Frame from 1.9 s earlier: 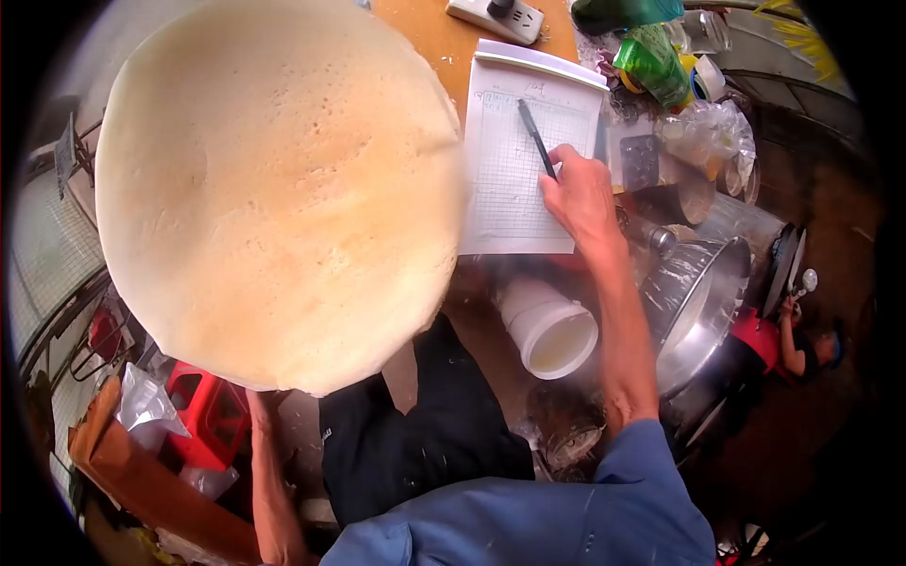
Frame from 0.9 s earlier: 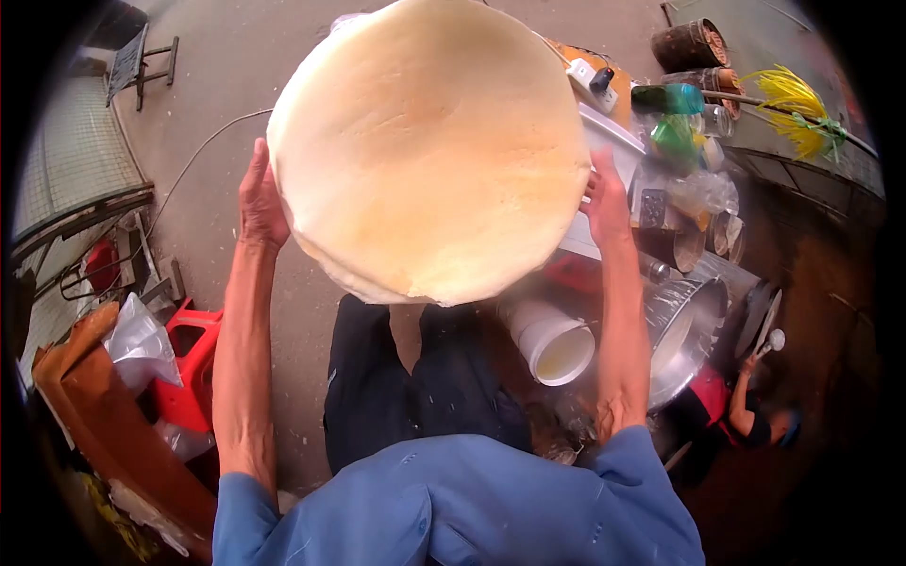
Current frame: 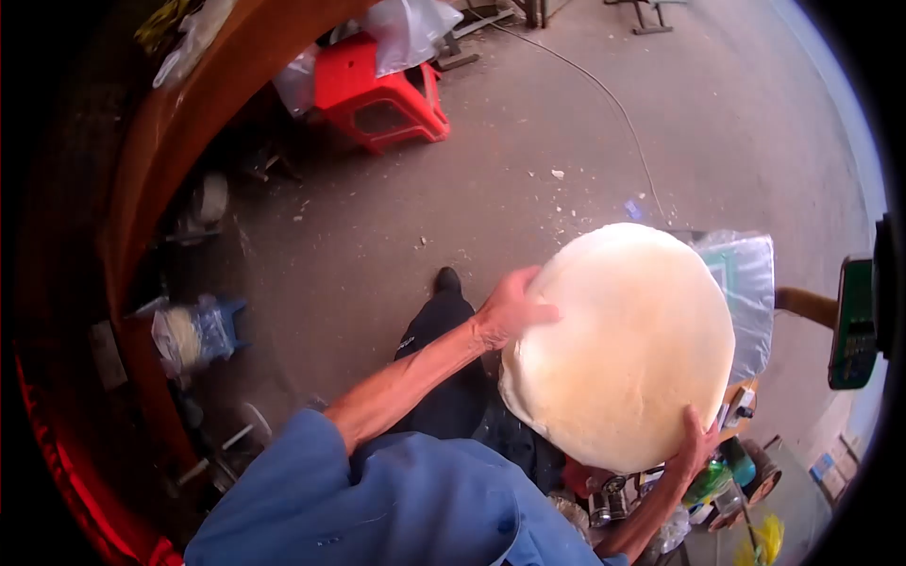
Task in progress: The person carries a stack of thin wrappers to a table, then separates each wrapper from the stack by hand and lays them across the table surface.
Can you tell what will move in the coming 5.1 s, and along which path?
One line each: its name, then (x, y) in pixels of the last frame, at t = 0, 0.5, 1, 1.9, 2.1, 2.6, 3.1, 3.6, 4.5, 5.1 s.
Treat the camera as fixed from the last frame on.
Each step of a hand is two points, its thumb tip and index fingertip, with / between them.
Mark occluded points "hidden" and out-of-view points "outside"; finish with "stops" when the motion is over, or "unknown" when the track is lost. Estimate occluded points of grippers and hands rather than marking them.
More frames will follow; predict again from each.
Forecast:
stack of thin round wrappers: (620, 347) (310, 262) (173, 236) (120, 227) (119, 216) (121, 204) stops
left hand: (562, 313)/(566, 285) (230, 300)/(240, 277) (153, 280)/(157, 271) (109, 253)/(112, 249) (107, 239)/(111, 236) (109, 224)/(111, 224) (119, 227)/(115, 218) (115, 226)/(112, 216) (108, 219)/(108, 210) (107, 211)/(107, 205)
right hand: (693, 407)/(699, 396) (324, 243)/(354, 220) (148, 202)/(157, 190) (109, 203)/(113, 199) (111, 193)/(115, 190) (116, 183)/(122, 175) (118, 207)/(122, 205) (114, 206)/(118, 203) stops

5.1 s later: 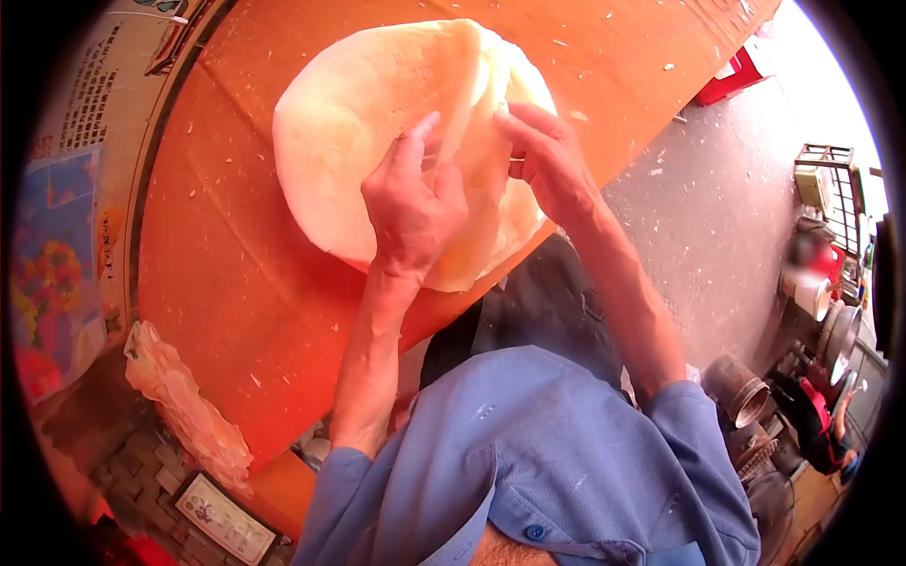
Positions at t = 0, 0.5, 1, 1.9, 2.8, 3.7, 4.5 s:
thin round wrapper: (375, 141) (381, 141) (395, 145) (247, 301) stops
thin round wrapper: hidden hidden hidden (403, 168) (325, 195) (210, 195) (210, 195)
thin round wrapper: hidden hidden hidden hidden hidden (393, 145) (186, 303)
left hand: (437, 153)/(436, 121) (448, 169)/(438, 141) (419, 233)/(418, 188) (357, 233)/(332, 199) (255, 222)/(246, 203) (358, 184)/(360, 167) (339, 288)/(335, 274)
right hand: (505, 110)/(485, 110) (526, 136)/(507, 116) (539, 152)/(539, 155) (496, 135)/(481, 138) (508, 170)/(517, 150) (435, 130)/(409, 146) (548, 136)/(557, 126)

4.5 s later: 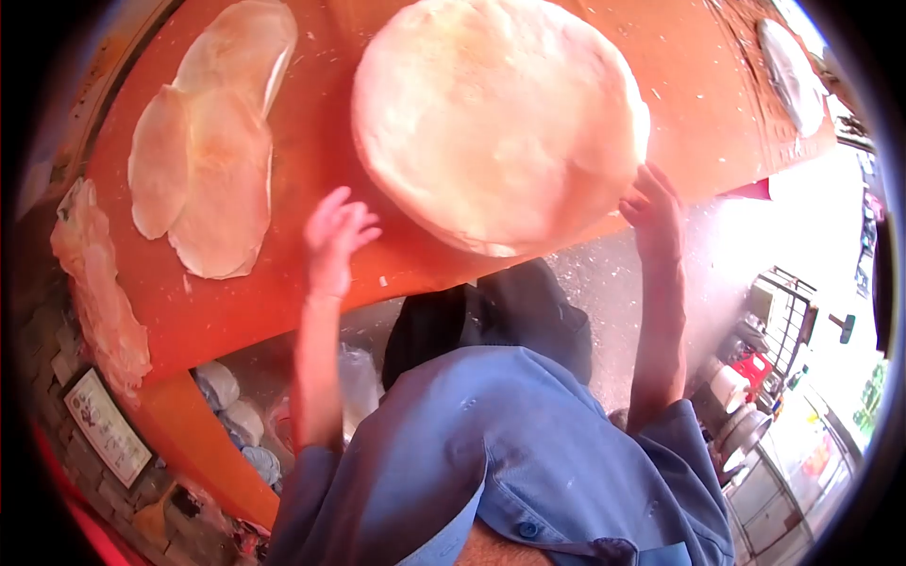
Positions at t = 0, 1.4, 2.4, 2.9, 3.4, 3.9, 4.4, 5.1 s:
thin round wrapper: hidden (489, 94) (209, 6) stops
thin round wrapper: hidden hidden (504, 100) (510, 99) (484, 93) (214, 158) (225, 206) (225, 206)
left hand: (356, 208)/(348, 191) (569, 149)/(571, 125) (443, 116)/(442, 95) (604, 166)/(598, 138) (561, 129)/(554, 108) (137, 254)/(127, 235) (516, 146)/(493, 120) (585, 138)/(583, 135)
right hand: (642, 168)/(640, 162) (614, 158)/(613, 149) (620, 140)/(610, 137) (627, 152)/(618, 158) (605, 162)/(613, 160) (606, 162)/(604, 146) (607, 114)/(589, 119) (616, 136)/(605, 132)

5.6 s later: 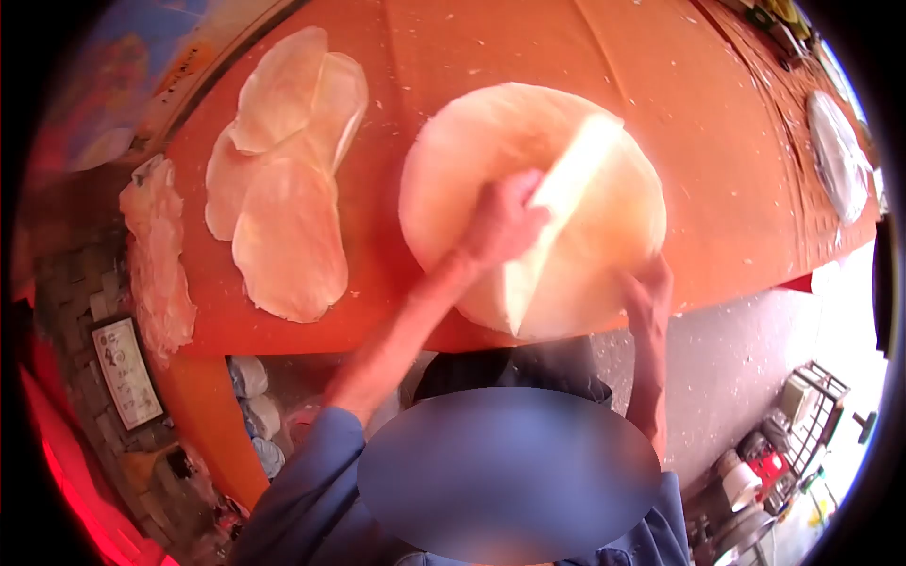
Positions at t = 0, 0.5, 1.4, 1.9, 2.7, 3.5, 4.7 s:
stack of thin round wrappers: (532, 209) (532, 209) (532, 209) (532, 209) (532, 209) (503, 219) (526, 212)
thin round wrapper: (510, 191) (302, 49) (368, 50) stops
thin round wrapper: hidden hidden (522, 206) (547, 211) (439, 210) (278, 241) (281, 265)
thin round wrapper: hidden hidden hidden hidden hidden (550, 195) (340, 124)
left hand: (545, 208)/(550, 189) (205, 63)/(210, 49) (564, 219)/(573, 214) (581, 252)/(584, 231) (453, 199)/(466, 179) (257, 314)/(253, 310) (523, 281)/(517, 254)
right hand: (618, 266)/(624, 246) (615, 268)/(623, 249) (602, 259)/(612, 241) (600, 258)/(599, 247) (615, 260)/(623, 247) (551, 223)/(558, 192) (700, 273)/(719, 254)

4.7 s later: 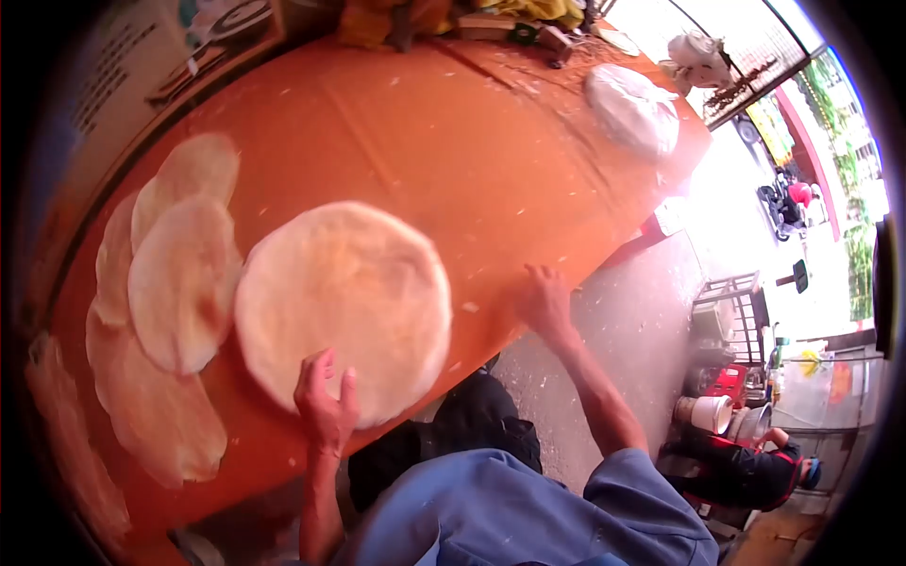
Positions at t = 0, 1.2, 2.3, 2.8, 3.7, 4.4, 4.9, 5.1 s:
stack of thin round wrappers: (344, 311) (349, 262) stops
white cable: hidden (581, 35) (581, 35) (559, 38) (592, 37) (624, 34) (630, 80) (611, 65)
left hand: (350, 369)/(335, 349) (523, 130)/(504, 107) (525, 124)/(506, 103) unknown
right hand: (516, 289)/(527, 264) (592, 65)/(597, 61) (580, 48)/(590, 47) (551, 34)/(551, 34) (618, 33)/(613, 34) (646, 41)/(647, 46) (660, 57)/(660, 55) (610, 51)/(610, 50)

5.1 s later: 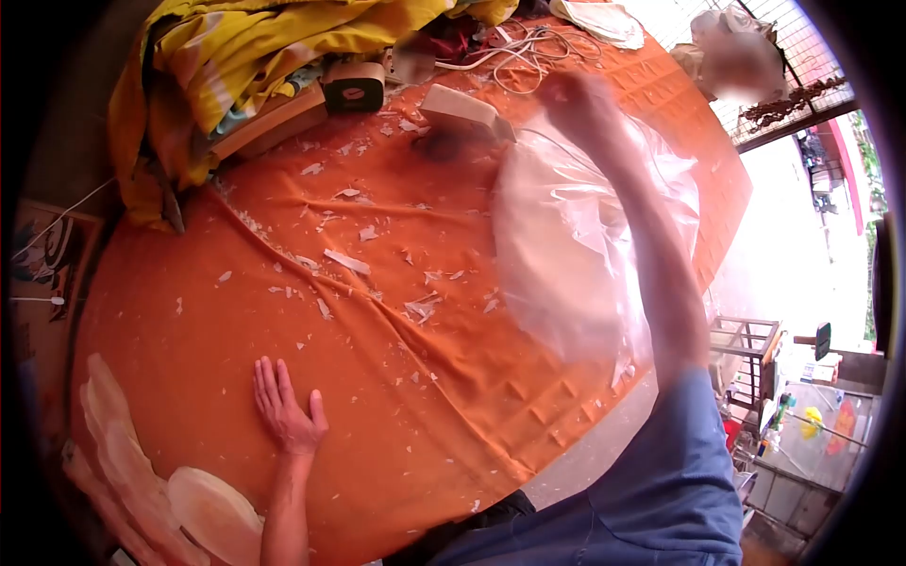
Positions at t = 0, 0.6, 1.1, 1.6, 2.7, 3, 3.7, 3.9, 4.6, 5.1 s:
white cable: (545, 139) (495, 61) (472, 69) (501, 46) (455, 69) (466, 65) (479, 72) (489, 78) (508, 49) (525, 48)
right hand: (541, 99)/(544, 92) (498, 109)/(495, 107) (453, 49)/(477, 50) (385, 83)/(385, 53) (393, 62)/(416, 46) (405, 41)/(427, 29) (451, 57)/(458, 51) (429, 57)/(438, 58) (414, 46)/(412, 40) (422, 52)/(429, 47)

